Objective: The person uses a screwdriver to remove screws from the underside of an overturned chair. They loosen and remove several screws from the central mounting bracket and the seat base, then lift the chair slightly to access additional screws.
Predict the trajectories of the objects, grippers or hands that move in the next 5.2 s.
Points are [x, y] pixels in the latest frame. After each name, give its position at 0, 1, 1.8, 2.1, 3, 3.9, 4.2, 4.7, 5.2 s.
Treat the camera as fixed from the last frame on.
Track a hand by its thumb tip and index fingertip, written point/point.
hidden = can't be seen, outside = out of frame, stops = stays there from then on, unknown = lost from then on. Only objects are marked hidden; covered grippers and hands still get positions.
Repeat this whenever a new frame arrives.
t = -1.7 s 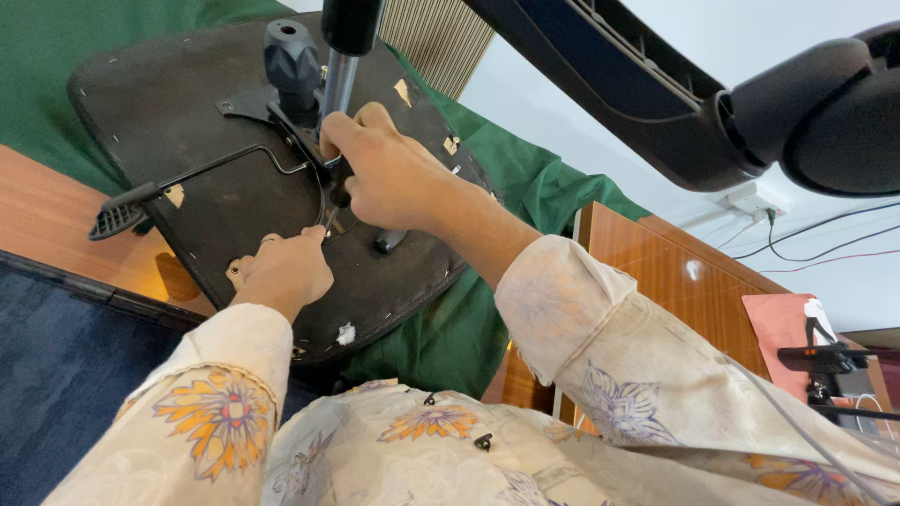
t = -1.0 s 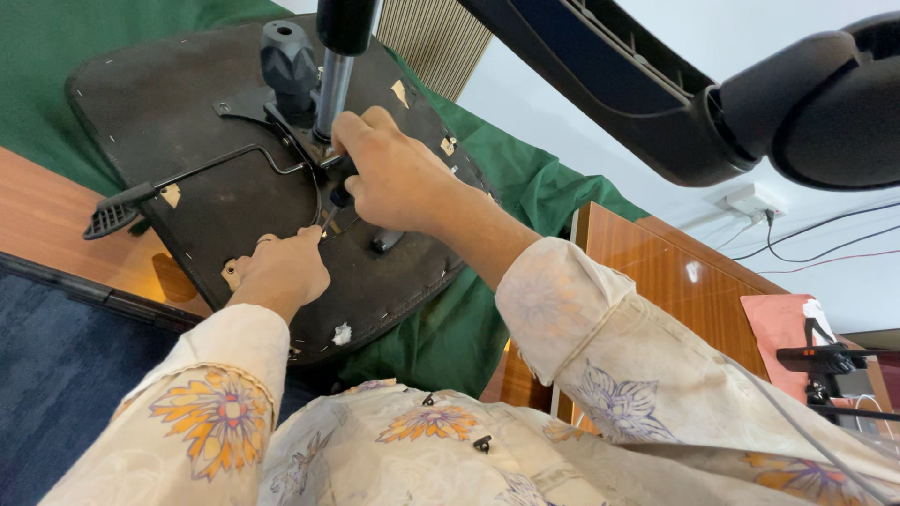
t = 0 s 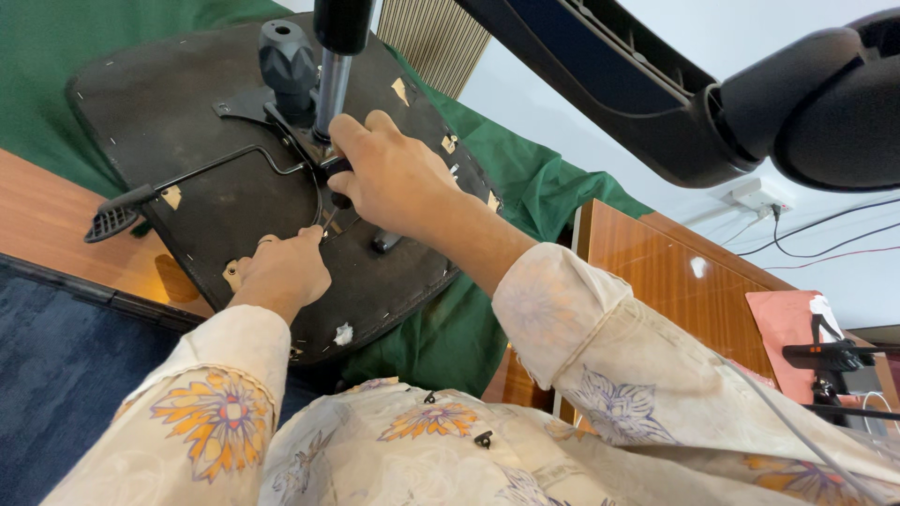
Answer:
left hand: [306, 268]/[311, 236] [306, 265]/[311, 239] [308, 270]/[311, 234] [308, 270]/[313, 236] [353, 206]/[331, 205] [349, 188]/[341, 174] [357, 194]/[353, 184] stops
right hand: [338, 185]/[346, 148] [341, 188]/[335, 157] [350, 194]/[329, 156] [339, 191]/[333, 160] [351, 178]/[338, 149] [341, 180]/[332, 149] [334, 176]/[346, 145] [348, 182]/[343, 142] [349, 193]/[342, 155]

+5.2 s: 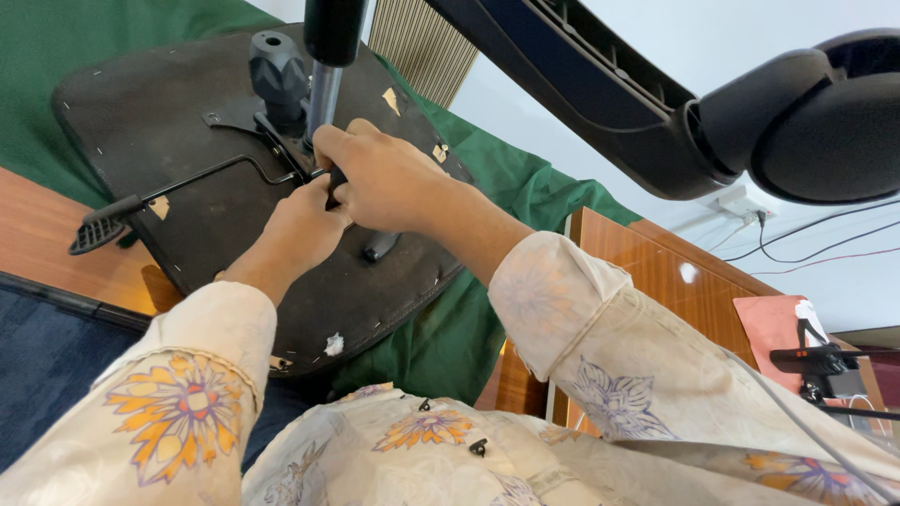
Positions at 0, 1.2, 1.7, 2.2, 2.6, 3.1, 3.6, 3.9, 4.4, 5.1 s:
black-handled screwdriver: [333, 193] [338, 204] [333, 204] stops
left hand: [354, 204]/[346, 193] [338, 245]/[330, 214] [334, 255]/[327, 238] [333, 258]/[328, 233] [334, 257]/[328, 234] [335, 260]/[328, 234] [336, 260]/[328, 233] [338, 263]/[325, 228] stops
right hand: [340, 203]/[332, 165] [340, 187]/[356, 156] [341, 198]/[330, 166] [351, 202]/[341, 154] [338, 191]/[360, 160] [346, 210]/[335, 176] [340, 206]/[338, 172] [349, 209]/[335, 168] [340, 207]/[338, 167] [348, 215]/[333, 177]

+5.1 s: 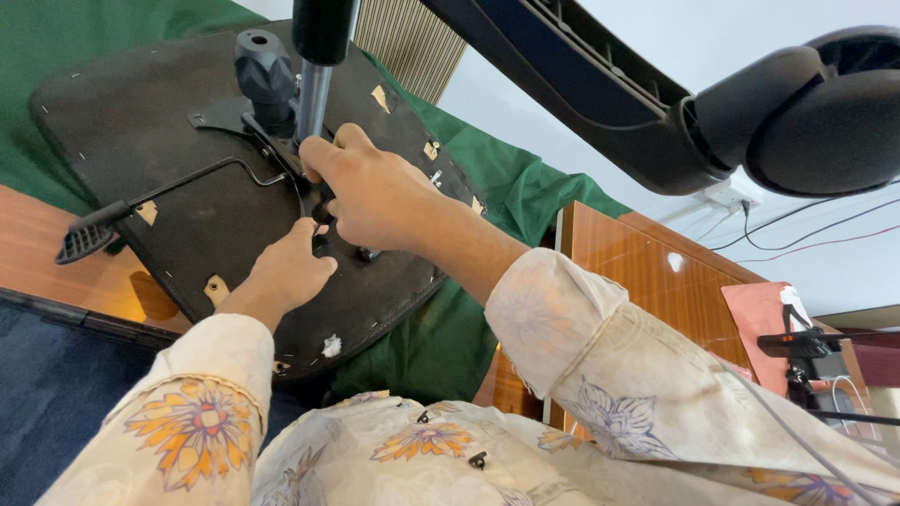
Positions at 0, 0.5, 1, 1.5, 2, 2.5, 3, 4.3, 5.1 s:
right hand: [337, 215]/[320, 177] [327, 210]/[313, 178] [319, 206]/[323, 181] [330, 207]/[318, 177] [332, 206]/[315, 176] [334, 211]/[316, 179] stops

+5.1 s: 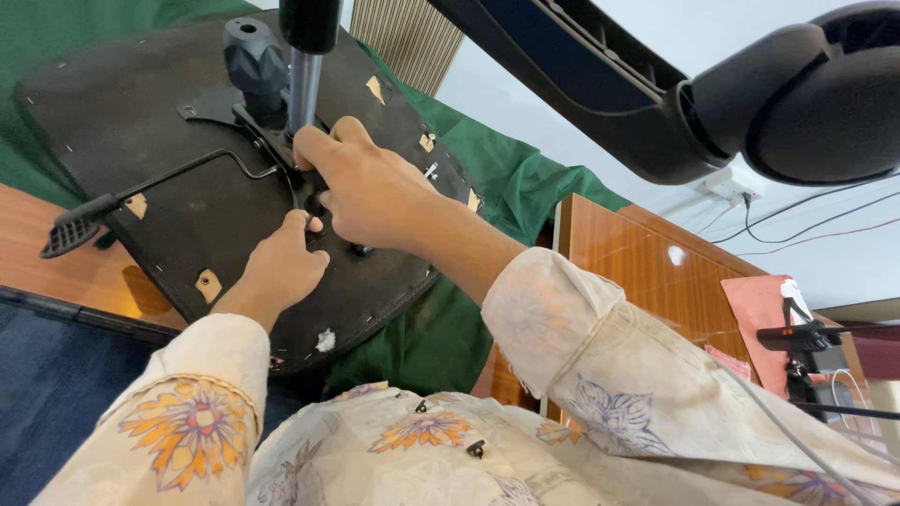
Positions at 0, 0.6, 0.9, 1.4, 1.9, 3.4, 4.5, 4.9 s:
right hand: [327, 205]/[308, 162] [317, 196]/[312, 158] [328, 198]/[308, 165] [315, 193]/[306, 159] [330, 195]/[309, 157] [322, 193]/[294, 152] stops

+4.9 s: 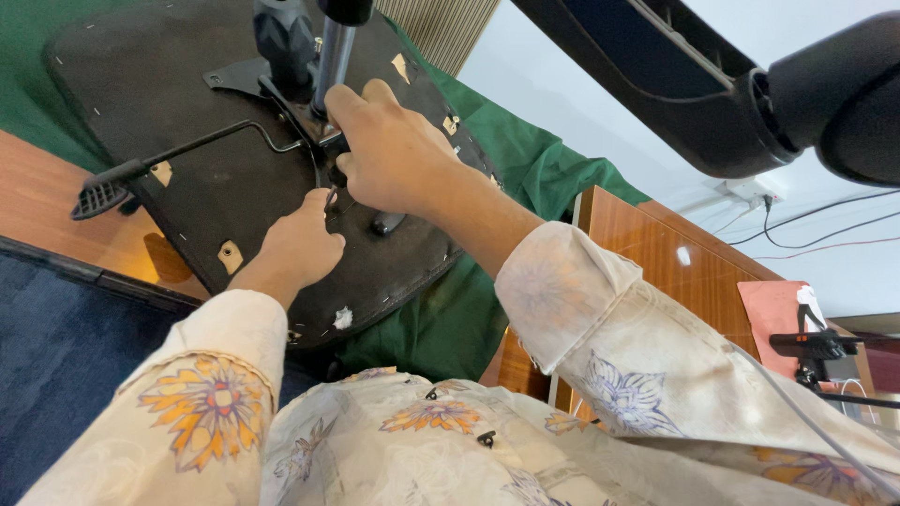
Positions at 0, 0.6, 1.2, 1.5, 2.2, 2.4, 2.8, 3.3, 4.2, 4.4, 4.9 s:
right hand: [349, 163]/[345, 125] [344, 163]/[326, 128] [337, 161]/[325, 127] [334, 153]/[343, 112] [355, 163]/[349, 121] [351, 161]/[335, 129] [335, 158]/[341, 123] [332, 161]/[344, 120] [358, 165]/[340, 128] [349, 165]/[338, 131] [357, 167]/[340, 128]

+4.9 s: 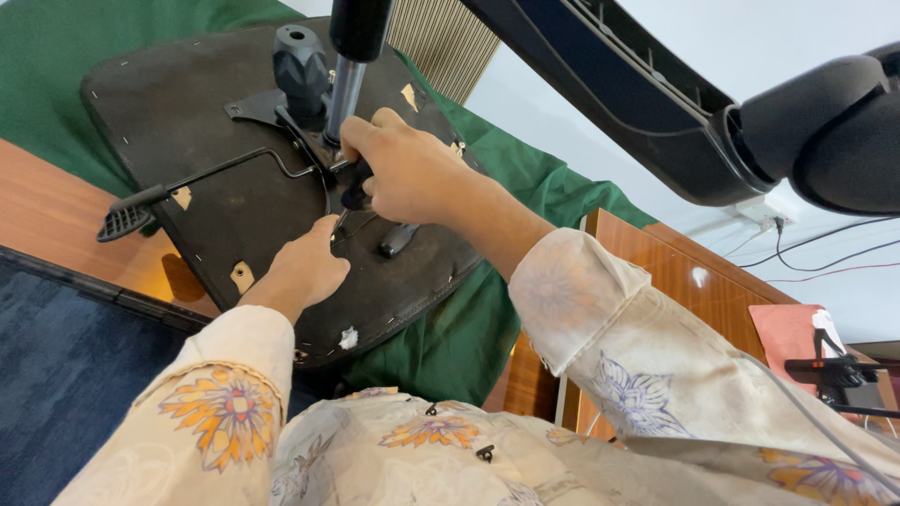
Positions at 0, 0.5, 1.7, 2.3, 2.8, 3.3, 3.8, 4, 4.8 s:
right hand: [372, 193]/[356, 157] [351, 190]/[341, 158] [351, 192]/[360, 153] [372, 194]/[366, 155] [356, 185]/[367, 154] [361, 196]/[360, 170] [370, 196]/[365, 168] [353, 191]/[367, 168] [347, 189]/[351, 163]

